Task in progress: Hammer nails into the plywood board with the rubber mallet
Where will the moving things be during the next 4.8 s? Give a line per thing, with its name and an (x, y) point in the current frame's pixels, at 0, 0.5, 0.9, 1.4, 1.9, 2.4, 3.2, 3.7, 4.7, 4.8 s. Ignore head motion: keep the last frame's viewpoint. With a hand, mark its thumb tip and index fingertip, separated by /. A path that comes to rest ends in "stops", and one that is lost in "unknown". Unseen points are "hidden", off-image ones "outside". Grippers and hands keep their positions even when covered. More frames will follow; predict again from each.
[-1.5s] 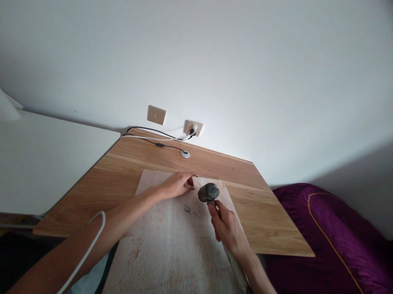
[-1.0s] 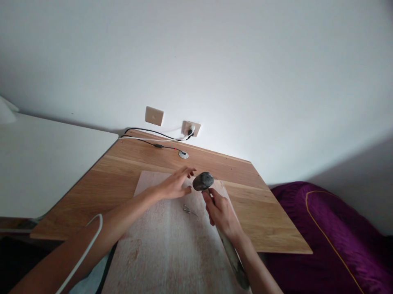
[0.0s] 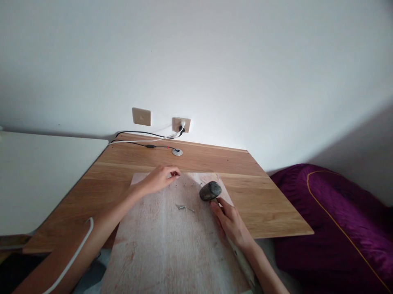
rubber mallet: (211, 193) (209, 194) (209, 194) (210, 194) (209, 193) (208, 194) (196, 186) (188, 177) (192, 184) (197, 190)
small metal nail: (179, 175) (177, 182) (175, 184) (177, 183) (176, 183) (176, 183) (177, 181) (176, 181) (179, 183) (180, 182)
left hand: (177, 177)/(179, 179) (175, 182)/(179, 184) (173, 184)/(177, 187) (175, 185)/(178, 186) (174, 185)/(175, 187) (176, 186)/(178, 185) (175, 187)/(181, 178) (174, 187)/(182, 178) (178, 186)/(183, 174) (177, 184)/(182, 176)
right hand: (211, 202)/(212, 211) (211, 204)/(211, 212) (211, 204)/(211, 212) (211, 204)/(212, 213) (211, 204)/(209, 210) (209, 204)/(211, 212) (195, 197)/(196, 207) (187, 187)/(188, 196) (193, 196)/(193, 204) (197, 201)/(199, 210)

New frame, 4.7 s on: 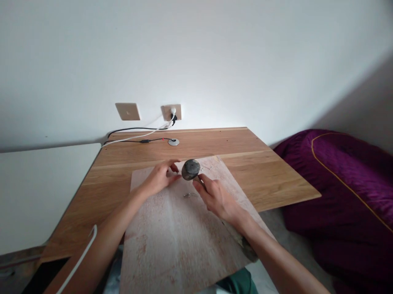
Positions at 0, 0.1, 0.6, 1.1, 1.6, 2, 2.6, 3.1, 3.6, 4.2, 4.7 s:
rubber mallet: (192, 171) (197, 176) (181, 167) (199, 174) (189, 168) (201, 176) (199, 177) (201, 177) (201, 177) (201, 177) (197, 177)
small metal nail: hidden hidden hidden hidden hidden hidden (184, 196) (174, 184) (169, 172) stops
left hand: (179, 175)/(181, 163) (177, 174)/(181, 165) (180, 179)/(182, 162) (177, 173)/(182, 167) (181, 180)/(182, 161) (184, 192)/(187, 191) (179, 195)/(184, 200) (168, 185)/(177, 186) (165, 174)/(171, 172) (167, 174)/(172, 173) (169, 175)/(173, 172)
right hand: (194, 182)/(196, 190) (199, 186)/(202, 195) (187, 178)/(189, 186) (203, 184)/(206, 193) (193, 179)/(194, 186) (204, 188)/(204, 195) (213, 197)/(211, 195) (214, 196)/(214, 199) (215, 197)/(214, 200) (214, 196)/(215, 201) (210, 191)/(215, 200)

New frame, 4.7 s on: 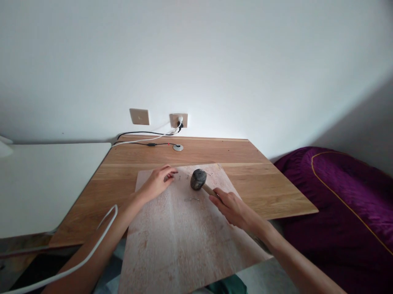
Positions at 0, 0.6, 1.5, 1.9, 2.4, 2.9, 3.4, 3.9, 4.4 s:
rubber mallet: (199, 181) (180, 170) (190, 162) (187, 161) (188, 166) (175, 173) (186, 164) (193, 165) (202, 180)
left hand: (172, 177)/(177, 174) (173, 180)/(176, 167) (174, 179)/(177, 169) (174, 182)/(177, 169) (171, 179)/(177, 170) (175, 183)/(177, 168) (171, 179)/(178, 168) (179, 184)/(176, 163) (184, 200)/(188, 204)
right hand: (210, 196)/(215, 204) (190, 185)/(195, 192) (195, 183)/(196, 188) (193, 182)/(195, 189) (196, 186)/(197, 193) (187, 188)/(189, 194) (192, 183)/(193, 188) (200, 186)/(200, 191) (211, 198)/(210, 201)

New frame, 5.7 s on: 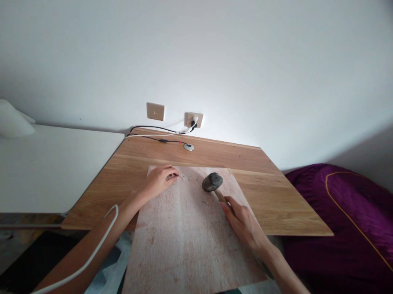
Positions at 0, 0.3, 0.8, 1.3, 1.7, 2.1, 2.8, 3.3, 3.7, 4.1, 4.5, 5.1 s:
rubber mallet: (213, 184) (200, 171) (196, 167) (182, 172) (193, 171) (182, 172) (219, 187) (219, 187) (219, 187) (219, 187) (194, 169) (185, 168)
small metal nail: (206, 203) (206, 203) (206, 203) hidden hidden hidden hidden (169, 172) stops
left hand: (177, 177)/(179, 178) (175, 178)/(181, 169) (175, 178)/(182, 169) (177, 179)/(182, 164) (174, 177)/(183, 168) (178, 181)/(182, 164) (205, 203)/(207, 205) (170, 174)/(175, 175) (168, 176)/(170, 177) (170, 178)/(169, 179) (170, 180)/(173, 172) (169, 178)/(174, 170)
right hand: (221, 202)/(220, 207) (209, 191)/(208, 198) (203, 187)/(203, 194) (193, 189)/(194, 195) (201, 190)/(200, 196) (192, 188)/(193, 195) (228, 206)/(224, 209) (228, 206)/(224, 207) (228, 206)/(224, 208) (228, 207)/(223, 208) (203, 190)/(202, 196) (193, 184)/(195, 193)

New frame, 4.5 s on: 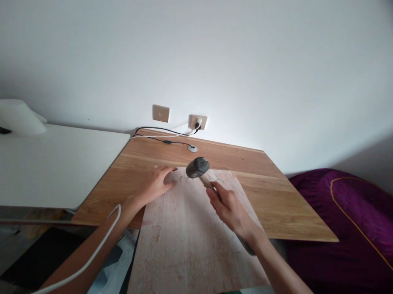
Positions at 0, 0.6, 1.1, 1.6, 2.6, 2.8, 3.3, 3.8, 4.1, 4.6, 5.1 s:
rubber mallet: (198, 169) (191, 168) (191, 167) (181, 171) (221, 182) (235, 195) (295, 184) stops
plywood board: (192, 219) (192, 219) (192, 219) (192, 219) (192, 219) (192, 219) (192, 219) (217, 211) (254, 199) (270, 195) (270, 195)
left hand: (174, 180)/(178, 172) (173, 178)/(178, 170) (173, 178)/(177, 167) (175, 181)/(176, 164) (177, 180)/(175, 164) (176, 178)/(175, 164) (166, 216)/(171, 196) (196, 231)/(203, 206) (248, 214)/(244, 193) (217, 163)/(215, 165) (198, 154)/(200, 157)
right hand: (207, 190)/(206, 196) (198, 184)/(199, 193) (197, 186)/(196, 191) (192, 189)/(190, 194) (227, 206)/(229, 200) (237, 217)/(234, 213) (247, 236)/(240, 221) (269, 236)/(262, 222) (303, 219)/(295, 212) (268, 199)/(259, 192) (218, 184)/(215, 178)

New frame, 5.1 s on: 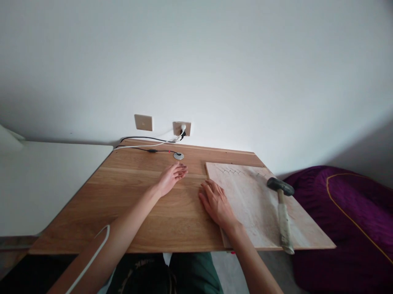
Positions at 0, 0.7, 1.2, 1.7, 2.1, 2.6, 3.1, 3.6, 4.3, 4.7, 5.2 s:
rubber mallet: (280, 188) (280, 188) (280, 188) (280, 188) (280, 188) (280, 188) (280, 188) (280, 188) (280, 188) (216, 198) (228, 195)
plywood board: (258, 202) (258, 202) (258, 202) (257, 201) (254, 203) (223, 212) (216, 209) (202, 215) (174, 229) stops
left hand: (181, 163)/(184, 166) (172, 157)/(188, 164) (175, 159)/(194, 170) (169, 159)/(193, 165) (176, 160)/(195, 167) (212, 199)/(214, 188) (207, 224)/(209, 201) (191, 228)/(197, 203) (154, 240)/(167, 213) stops
right hand: (203, 194)/(200, 187) (203, 194)/(199, 190) (229, 204)/(231, 188) (224, 212)/(228, 195) (219, 211)/(223, 195) (190, 233)/(191, 206) (258, 221)/(257, 209) (244, 230)/(244, 214) (226, 233)/(219, 221) (197, 228)/(198, 224) (246, 225)/(238, 212)

